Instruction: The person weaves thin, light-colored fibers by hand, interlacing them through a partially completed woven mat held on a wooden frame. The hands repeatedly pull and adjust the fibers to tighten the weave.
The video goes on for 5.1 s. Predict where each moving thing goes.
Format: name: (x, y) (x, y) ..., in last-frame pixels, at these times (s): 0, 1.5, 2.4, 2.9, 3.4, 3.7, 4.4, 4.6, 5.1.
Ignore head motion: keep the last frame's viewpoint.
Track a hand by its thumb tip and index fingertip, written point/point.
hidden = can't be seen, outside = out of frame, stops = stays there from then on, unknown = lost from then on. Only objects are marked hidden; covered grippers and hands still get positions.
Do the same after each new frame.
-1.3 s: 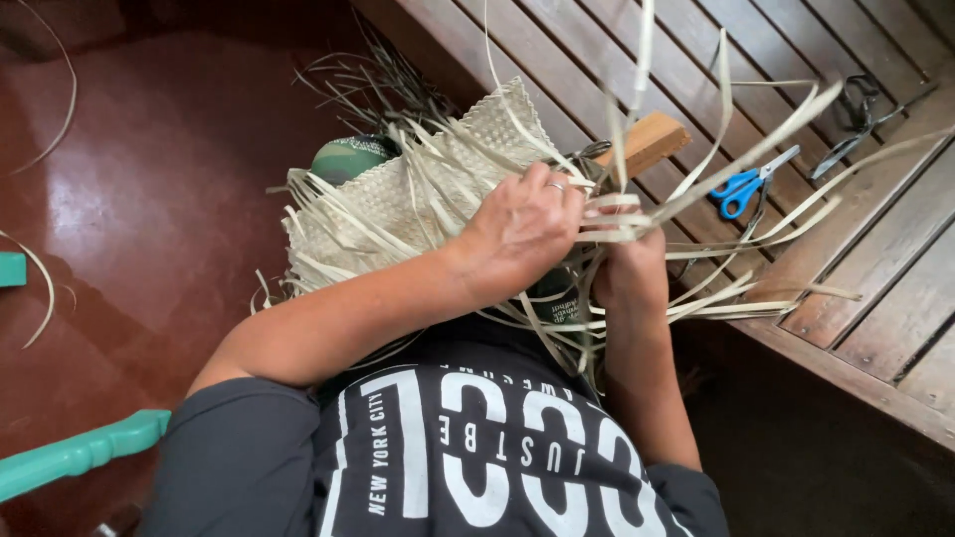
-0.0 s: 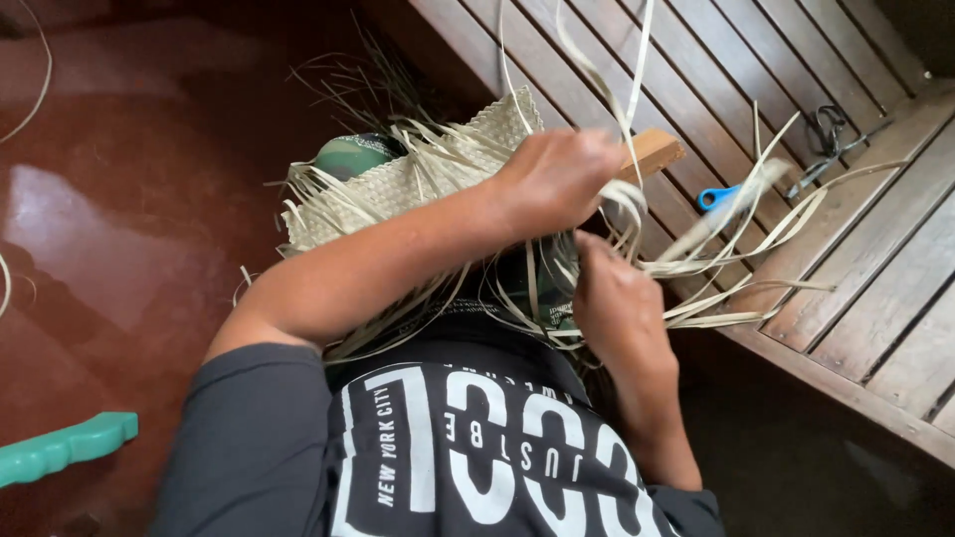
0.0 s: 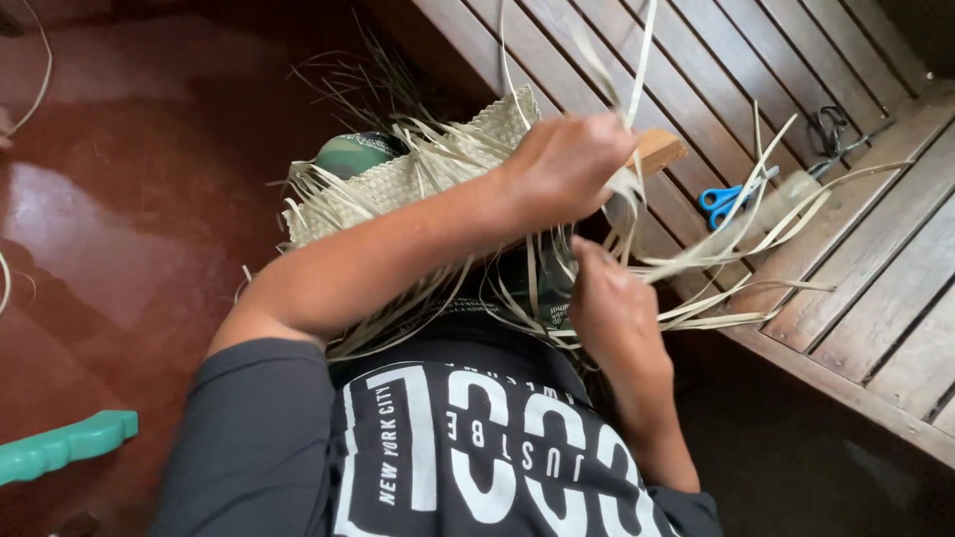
woven straw mat with loose fibers on a wooden frame: (418, 194) (425, 229) (419, 218) (425, 210) (421, 212) (415, 213) (421, 215) (422, 216) (427, 222)
left hand: (610, 177)/(617, 162) (445, 159)/(437, 160) (539, 223)/(520, 215) (565, 199)/(546, 204) (553, 205)/(556, 192) (548, 230)/(556, 236) (553, 222)/(588, 231) (590, 234)/(619, 230) (423, 65)/(431, 91)
right hand: (583, 276)/(573, 244) (543, 216)/(561, 156) (587, 209)/(582, 202) (587, 205)/(583, 193) (569, 205)/(566, 195) (569, 189)/(574, 194) (573, 214)/(577, 216) (569, 209)/(574, 204) (554, 208)/(564, 199)

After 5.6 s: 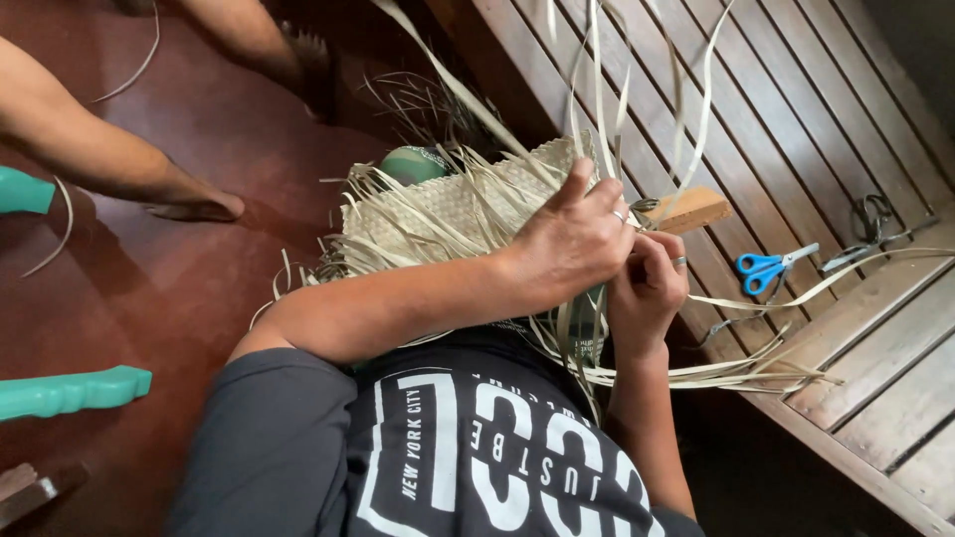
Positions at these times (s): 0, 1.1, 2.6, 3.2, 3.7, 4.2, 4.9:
woven straw mat with loose fibers on a wooden frame: (460, 233) (465, 232) (476, 220) stops
right hand: (621, 241)/(623, 240) (613, 248)/(612, 251) (638, 266)/(628, 267) (629, 255)/(640, 261) (647, 319)/(658, 318) (610, 267)/(608, 262) (630, 262)/(644, 272)

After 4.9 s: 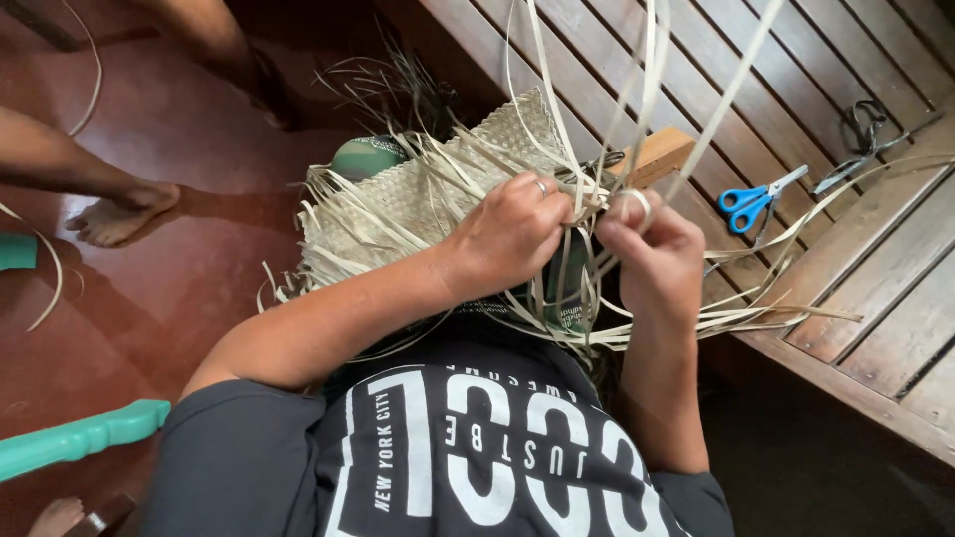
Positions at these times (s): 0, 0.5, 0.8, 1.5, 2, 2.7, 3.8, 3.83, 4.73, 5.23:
left hand: (559, 221)/(561, 223) (565, 224)/(559, 222) (559, 217)/(560, 218) (568, 226)/(561, 219) (568, 211)/(563, 216) (572, 204)/(575, 206) (584, 203)/(575, 203) (584, 204)/(576, 204) (567, 189)/(576, 209) (593, 192)/(609, 195)
right hand: (589, 226)/(606, 234) (598, 268)/(615, 267) (573, 244)/(576, 240) (591, 195)/(602, 202) (620, 260)/(643, 257) (652, 205)/(675, 204) (579, 241)/(577, 237) (574, 241)/(572, 239) (667, 440)/(648, 383) (606, 297)/(569, 275)

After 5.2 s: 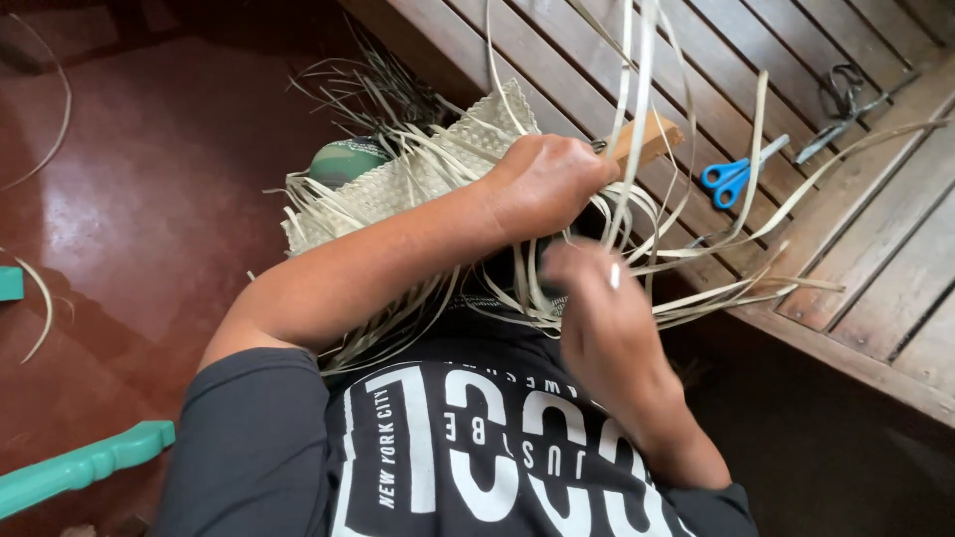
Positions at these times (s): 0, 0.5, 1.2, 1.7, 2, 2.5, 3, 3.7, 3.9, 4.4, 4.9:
woven straw mat with loose fibers on a wooden frame: (418, 200) (435, 206) (407, 214) (414, 225) (420, 219) (411, 209) (413, 203) (419, 206) (421, 206) (418, 212) (411, 222)
left hand: (575, 181)/(592, 182) outside (495, 188)/(501, 195) (415, 161)/(422, 168) (392, 140)/(411, 114) (543, 199)/(528, 192) (543, 194)/(527, 192) (558, 245)/(571, 264) (547, 230)/(561, 242) (588, 207)/(637, 190) (398, 82)/(364, 53)
right hand: (592, 287)/(553, 268) (565, 330)/(578, 333) (567, 203)/(593, 129) (563, 199)/(582, 145) (575, 198)/(613, 136) (542, 281)/(539, 282) (664, 429)/(662, 428) (578, 193)/(579, 184) (576, 190)/(582, 184) (574, 189)/(584, 188) (561, 189)/(569, 188)

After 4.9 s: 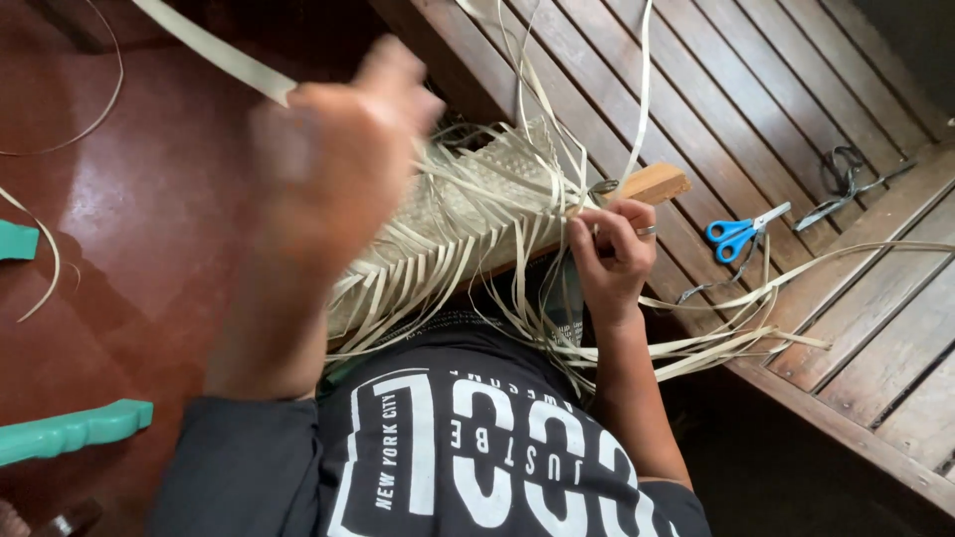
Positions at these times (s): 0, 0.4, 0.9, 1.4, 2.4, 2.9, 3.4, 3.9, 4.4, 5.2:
woven straw mat with loose fibers on a wooden frame: (433, 231) (418, 241) (420, 241) (372, 243) (392, 248) (387, 237) (456, 218) (463, 218) (465, 220) (474, 223)
left hand: (444, 103)/(419, 76) (575, 220)/(571, 210) (434, 48)/(432, 55) (518, 191)/(508, 186) (514, 251)/(511, 251) (232, 69)/(259, 64) (553, 238)/(570, 242) (549, 208)/(544, 202) (547, 220)/(545, 213) (563, 241)/(556, 244)
right hand: (572, 220)/(580, 220) (595, 229)/(588, 222) (585, 232)/(587, 235) (543, 227)/(539, 236) (536, 272)/(544, 276) (530, 351)/(540, 359) (703, 239)/(703, 226) (613, 247)/(615, 240) (605, 240)/(609, 230) (598, 236)/(601, 227)

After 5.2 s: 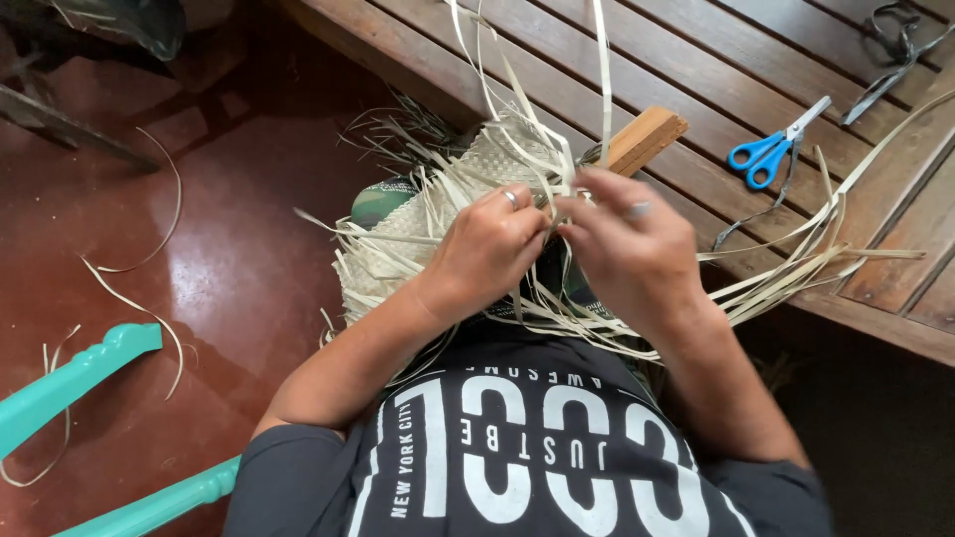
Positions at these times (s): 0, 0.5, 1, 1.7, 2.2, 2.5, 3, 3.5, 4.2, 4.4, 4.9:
left hand: (544, 225)/(539, 229) (549, 226)/(534, 229) (541, 220)/(540, 228) (519, 203)/(530, 212) (543, 212)/(534, 214) (543, 216)/(542, 218) (543, 209)/(534, 199) (546, 215)/(549, 210) (553, 212)/(554, 209) (553, 210)/(554, 209) (560, 207)/(558, 209)
right hand: (568, 214)/(567, 204) (566, 184)/(570, 189) unknown

